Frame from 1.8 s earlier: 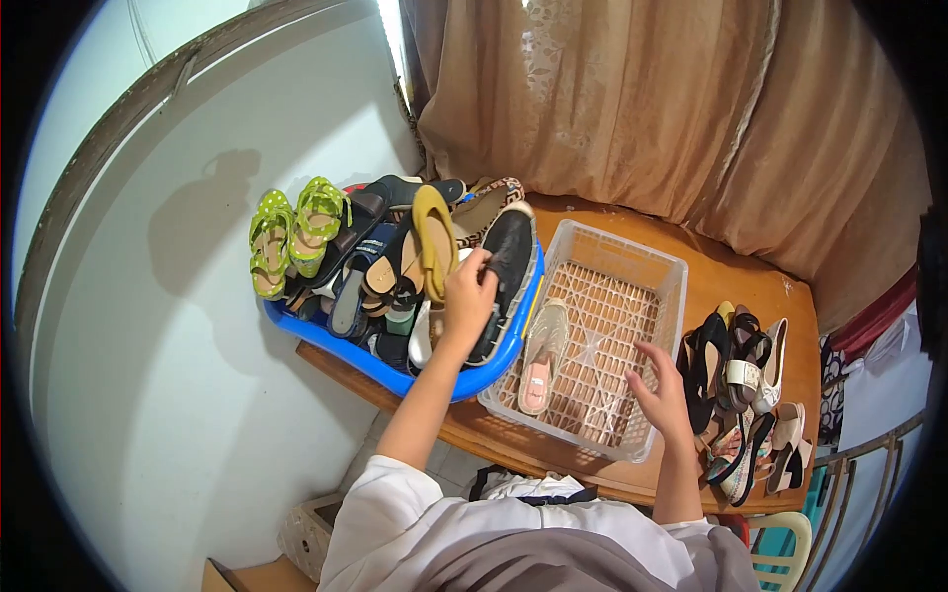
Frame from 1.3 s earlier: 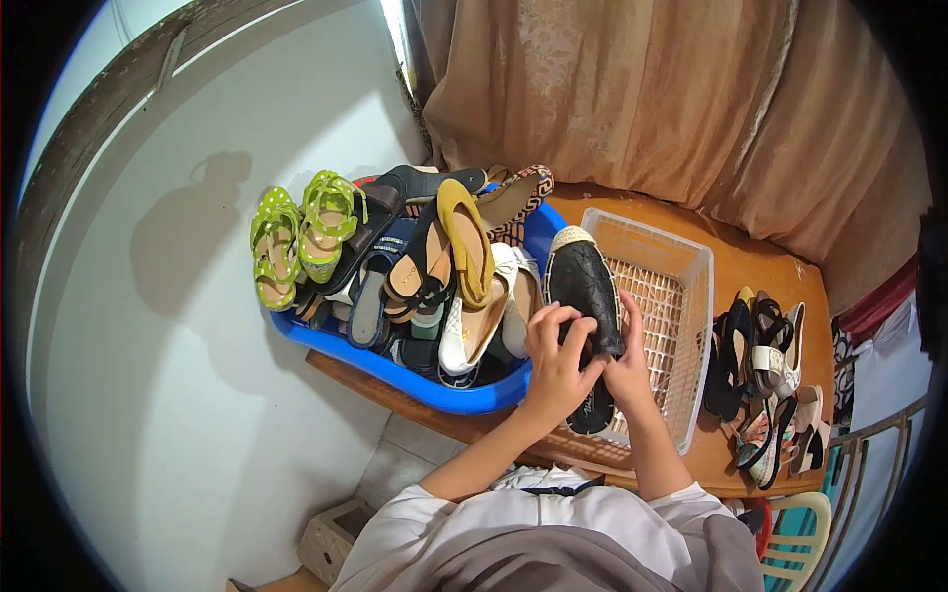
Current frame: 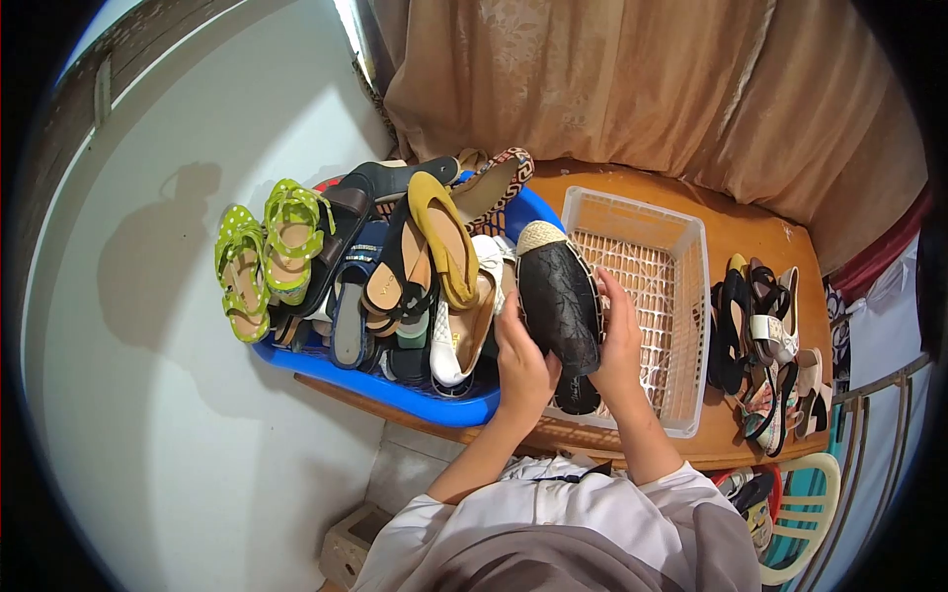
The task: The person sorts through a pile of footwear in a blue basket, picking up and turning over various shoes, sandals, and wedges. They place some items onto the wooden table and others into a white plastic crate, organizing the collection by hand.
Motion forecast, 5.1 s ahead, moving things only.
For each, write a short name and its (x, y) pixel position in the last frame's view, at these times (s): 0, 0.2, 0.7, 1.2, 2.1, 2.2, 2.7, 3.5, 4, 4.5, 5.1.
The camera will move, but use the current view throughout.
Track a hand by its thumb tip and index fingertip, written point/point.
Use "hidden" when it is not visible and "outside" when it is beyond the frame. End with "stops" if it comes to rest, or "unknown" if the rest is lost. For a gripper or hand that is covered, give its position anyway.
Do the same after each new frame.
black lace espadrille mule: (561, 311) (562, 314) (544, 320) (548, 335) (569, 330) (569, 328) (573, 329) (592, 346) (572, 346) (549, 354) (536, 336)
black lace espadrille mule: hidden hidden hidden hidden (452, 352) (452, 352) (460, 351) (455, 350) (389, 342) (342, 320) (464, 283)
white quilted ballet flat: (467, 318) (467, 318) (467, 318) (467, 318) (462, 293) (463, 291) (469, 356) stops
left hand: (561, 338)/(512, 292) (534, 338)/(517, 278) (548, 337)/(502, 284) (526, 345)/(516, 292) (438, 327)/(419, 291) (432, 320)/(409, 295) (456, 357)/(427, 366) (417, 336)/(401, 314) (319, 357)/(323, 335) (325, 383)/(295, 348) (451, 356)/(435, 314)
right hand: (574, 329)/(608, 268) (586, 319)/(604, 269) (566, 328)/(592, 274) (573, 328)/(587, 282) (592, 320)/(601, 280) (592, 318)/(603, 276) (591, 320)/(603, 277) (597, 332)/(608, 291) (579, 328)/(594, 282) (554, 328)/(562, 283) (544, 330)/(565, 269)

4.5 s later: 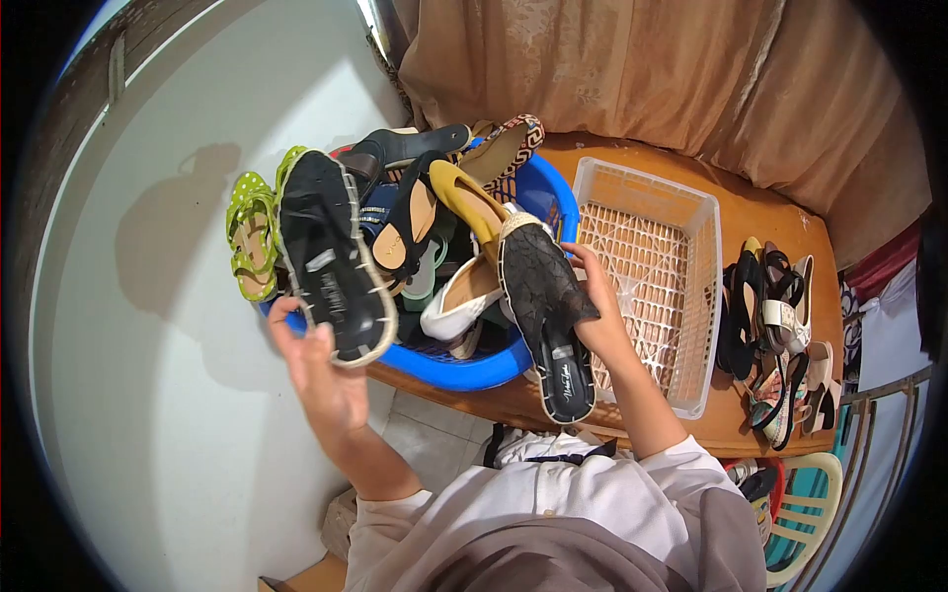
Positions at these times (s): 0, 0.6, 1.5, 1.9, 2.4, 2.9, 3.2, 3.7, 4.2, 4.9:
black lace espadrille mule: (547, 311) (532, 289) hidden hidden (539, 288) (539, 288) (539, 288) (531, 293) (517, 269) (491, 278)
black lace espadrille mule: (333, 259) (464, 238) (547, 259) (552, 268) (598, 276) (614, 300) (652, 335) (656, 320) (661, 304) (682, 288)
left hand: (319, 329)/(293, 296) (450, 313)/(437, 272) (540, 313)/(499, 281) (539, 318)/(512, 282) (543, 324)/(534, 270) (558, 337)/(567, 277) (618, 351)/(641, 298) (533, 207)/(514, 196) (469, 171)/(464, 168) (343, 249)/(349, 244)
right hand: (558, 291)/(568, 246) (547, 292)/(570, 230) (580, 314)/(598, 255) (596, 303)/(597, 255) (592, 297)/(655, 229) (684, 351)/(690, 230) (732, 265)/(700, 249) (750, 284)/(728, 268) (755, 292)/(737, 271) (770, 310)/(754, 277)

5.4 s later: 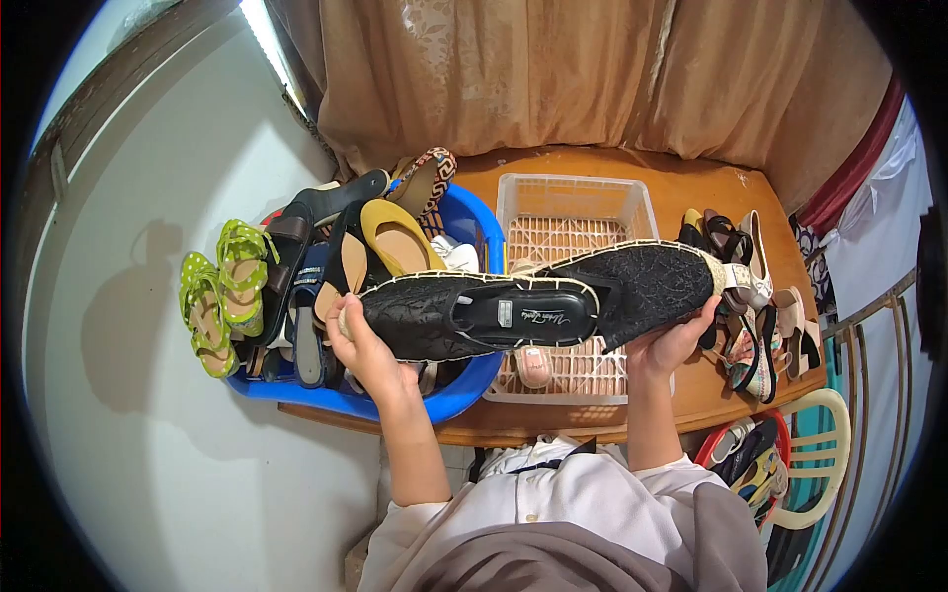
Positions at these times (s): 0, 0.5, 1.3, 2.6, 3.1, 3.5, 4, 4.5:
black lace espadrille mule: (462, 314) (481, 311) (492, 288) (469, 302) (474, 312) (492, 321) (516, 321) (664, 315)
black lace espadrille mule: (622, 289) (614, 282) (602, 270) (578, 289) (576, 286) (598, 287) (612, 283) (711, 255)
left hand: (346, 299)/(348, 296) (378, 314)/(380, 312) (415, 288)/(420, 278) (548, 327)/(534, 304) (408, 304)/(413, 300) (428, 310)/(437, 301) (442, 312)/(444, 305) (602, 340)/(601, 322)
right hand: (716, 299)/(692, 264) (695, 303)/(676, 265) (673, 284)/(637, 248) (644, 314)/(631, 267) (645, 291)/(600, 263) (668, 286)/(617, 258) (684, 275)/(628, 252) (667, 320)/(672, 287)

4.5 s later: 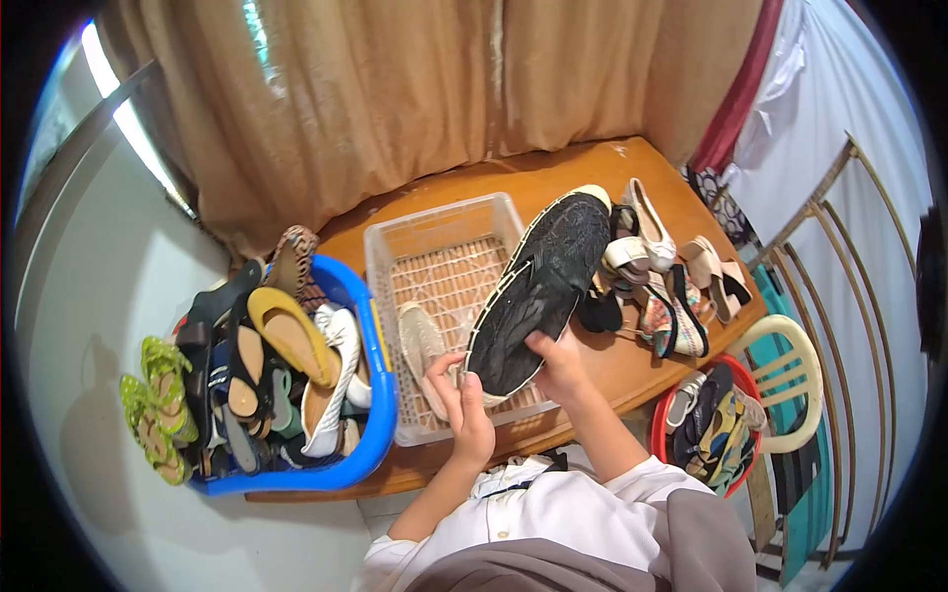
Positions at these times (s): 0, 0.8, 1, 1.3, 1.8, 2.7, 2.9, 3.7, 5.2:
black lace espadrille mule: (514, 333) (651, 277) (634, 258) (612, 263) (612, 247) (617, 270) stops
black lace espadrille mule: (563, 252) (634, 226) (607, 211) (587, 225) stops
white quilted ballet flat: (329, 385) (329, 385) (329, 385) (329, 385) (329, 385) (329, 385) (329, 385) (331, 376) (453, 337)
mustard yellow flat shoe: (293, 336) (293, 336) (293, 336) (293, 336) (293, 336) (292, 334) (281, 342) (293, 384) (293, 384)
left hand: (461, 373)/(459, 355) (497, 368)/(503, 370) (491, 377)/(496, 378) (490, 389)/(495, 389) (499, 385)/(499, 384) (304, 341)/(300, 348) (283, 352)/(277, 360) (329, 390)/(323, 380) (370, 411)/(354, 384)
right hand: (523, 335)/(527, 298) (666, 247)/(656, 244) (644, 229)/(634, 226) (621, 246)/(628, 229) (603, 262)/(609, 238) (505, 341)/(511, 335) (504, 344)/(509, 339) (490, 349)/(495, 347) (438, 359)/(437, 322)

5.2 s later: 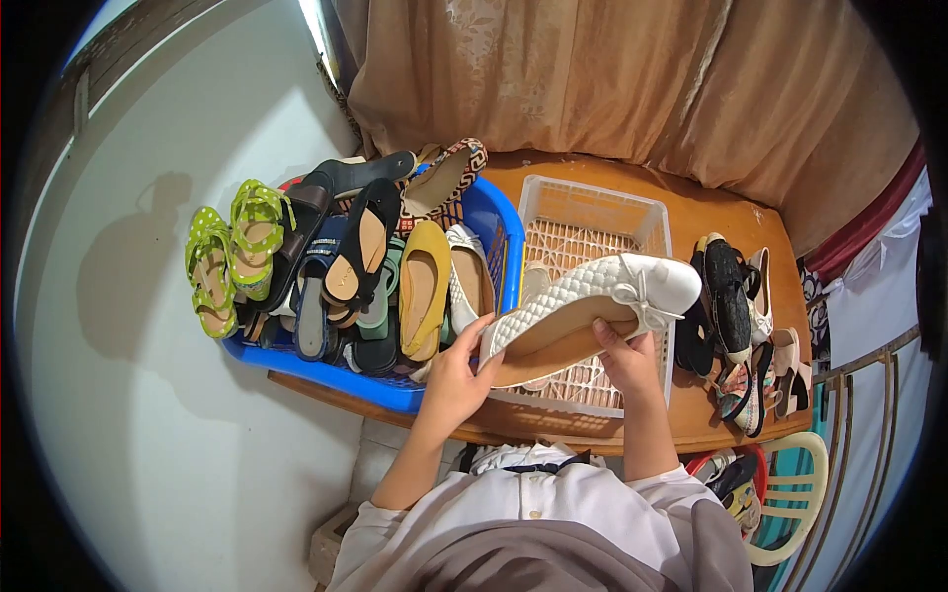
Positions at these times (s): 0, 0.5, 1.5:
left hand: (495, 350)/(491, 317) (512, 349)/(498, 317) (533, 345)/(517, 313)
right hand: (590, 328)/(602, 294) (591, 311)/(595, 278) (614, 296)/(614, 288)

